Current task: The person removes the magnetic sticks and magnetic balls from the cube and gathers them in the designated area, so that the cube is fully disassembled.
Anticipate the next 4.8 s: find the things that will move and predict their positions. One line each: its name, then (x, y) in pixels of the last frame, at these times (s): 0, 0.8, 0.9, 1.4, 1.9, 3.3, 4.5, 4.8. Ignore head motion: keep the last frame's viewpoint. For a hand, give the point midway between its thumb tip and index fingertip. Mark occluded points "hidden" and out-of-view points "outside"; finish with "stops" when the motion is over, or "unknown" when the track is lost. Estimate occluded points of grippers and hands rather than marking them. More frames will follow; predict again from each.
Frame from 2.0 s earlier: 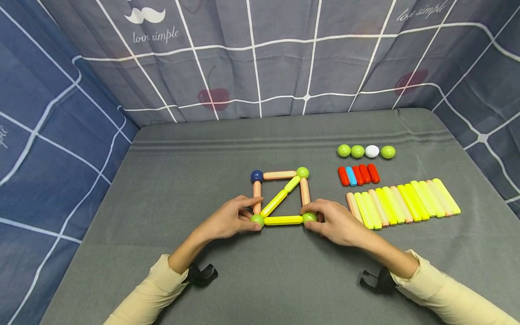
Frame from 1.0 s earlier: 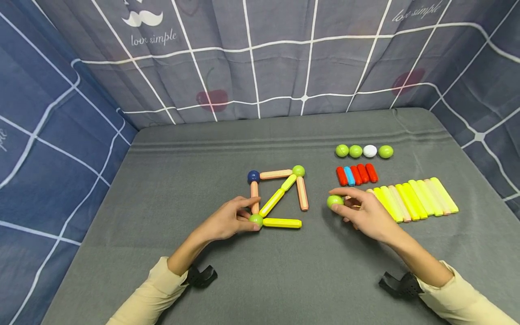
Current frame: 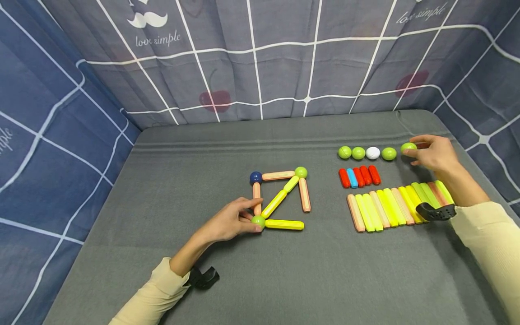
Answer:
right hand: (409, 145) (408, 148) (409, 147) (361, 170) (303, 196) (301, 201) (309, 206) (311, 205)

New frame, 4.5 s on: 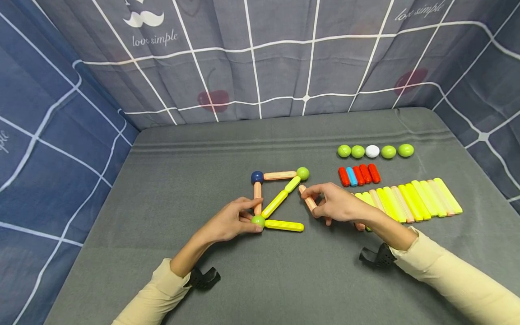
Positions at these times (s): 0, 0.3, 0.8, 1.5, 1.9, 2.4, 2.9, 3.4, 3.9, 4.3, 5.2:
long peach magnetic stick: (309, 200) (312, 197) (320, 202) (385, 196) (436, 188) (461, 188) (456, 193) stops
right hand: (309, 205) (310, 205) (318, 200) (382, 186) (438, 180) (467, 183) (464, 189) (465, 183) (411, 183) (353, 202) (291, 230)

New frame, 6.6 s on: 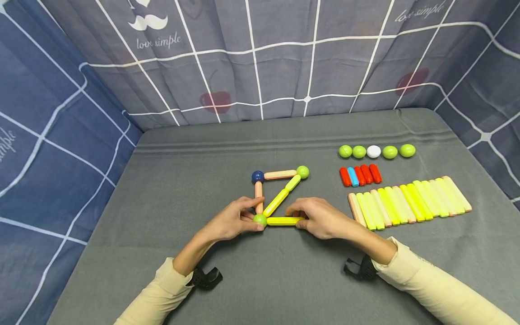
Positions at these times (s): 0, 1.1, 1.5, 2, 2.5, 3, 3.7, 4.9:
long yellow magnetic stick: (286, 221) (309, 229) (315, 233) (338, 212) (346, 207) (350, 210) stops
green magnetic ball: (260, 220) (261, 219) (261, 219) (261, 219) (261, 219) (260, 219) (265, 222) (303, 229)
long yellow magnetic stick: (275, 203) (275, 203) (275, 203) (275, 203) (275, 203) (275, 203) (275, 201) (286, 207)
short yellow magnetic stick: (292, 182) (292, 182) (292, 182) (292, 182) (292, 182) (292, 182) (287, 179) (271, 186)
long peach magnetic stick: (258, 198) (258, 198) (258, 198) (258, 198) (258, 198) (258, 198) (257, 200) (276, 224)
long peach magnetic stick: (280, 174) (280, 174) (280, 174) (280, 174) (280, 174) (280, 174) (273, 173) (258, 194)
dark blue magnetic ball: (258, 177) (258, 177) (258, 177) (258, 177) (258, 177) (258, 177) (251, 181) (251, 216)
green magnetic ball: (302, 172) (302, 172) (302, 172) (302, 172) (302, 172) (302, 172) (293, 166) (262, 174)
right hand: (291, 225) (307, 230) (312, 231) (335, 208) (342, 201) (346, 203) (335, 206) (295, 236)

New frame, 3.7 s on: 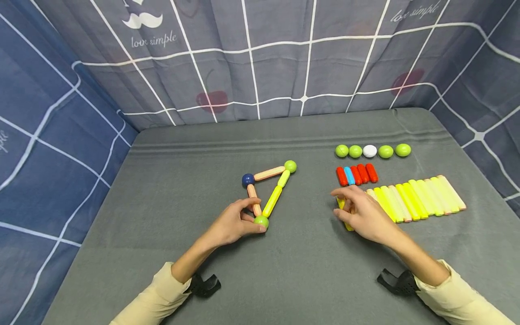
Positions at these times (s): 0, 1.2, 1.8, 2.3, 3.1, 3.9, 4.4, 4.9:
green magnetic ball: (262, 222) (300, 229) (304, 223) (304, 225) (323, 167) (327, 151) stops
long yellow magnetic stick: (272, 201) (283, 207) stops
short yellow magnetic stick: (284, 179) (268, 186) (264, 188) stops
long peach magnetic stick: (254, 200) (273, 224) stops
long peach magnetic stick: (270, 173) (255, 194) (252, 196) stops
dark blue magnetic ball: (248, 181) (248, 216) (250, 221) stops
green magnetic ball: (290, 166) (259, 174) (253, 177) stops
left hand: (262, 216) (251, 219) stops
right hand: (332, 206) (292, 236) (298, 230) (295, 230) (320, 167) (325, 149) (327, 150) (289, 178)

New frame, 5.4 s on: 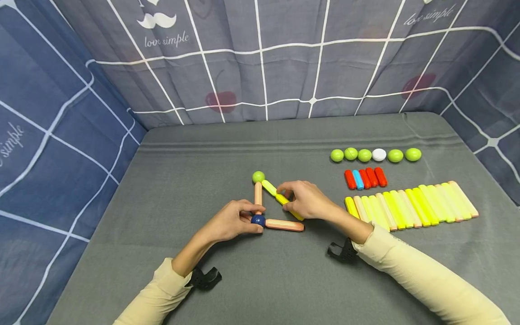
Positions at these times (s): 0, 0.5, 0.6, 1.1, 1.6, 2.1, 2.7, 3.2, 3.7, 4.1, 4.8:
long yellow magnetic stick: (289, 207) (291, 204) (291, 204) (310, 211) (339, 215) (349, 218) stops
long peach magnetic stick: (284, 225) (284, 225) (284, 225) (284, 225) (284, 225) (284, 225) (284, 225) (284, 226) (286, 232) (308, 223) (337, 210)
right hand: (278, 202) (282, 199) (283, 200) (302, 203) (332, 206) (343, 206) (306, 222) (285, 230) (286, 234) (305, 223) (333, 210)

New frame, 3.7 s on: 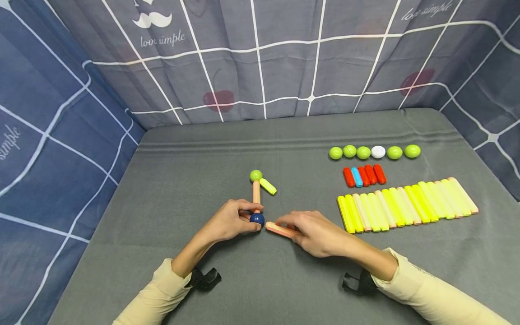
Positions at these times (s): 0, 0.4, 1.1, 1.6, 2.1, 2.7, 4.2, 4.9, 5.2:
short yellow magnetic stick: (268, 186) (268, 186) (268, 186) (268, 186) (268, 186) (268, 186) (305, 172) (341, 176) (342, 177)
long peach magnetic stick: (284, 231) (306, 222) (334, 209) (337, 211) (335, 214) (330, 213) stops
right hand: (284, 233) (303, 221) (331, 208) (334, 207) (332, 209) (289, 191) (301, 171) (339, 173) (339, 173)

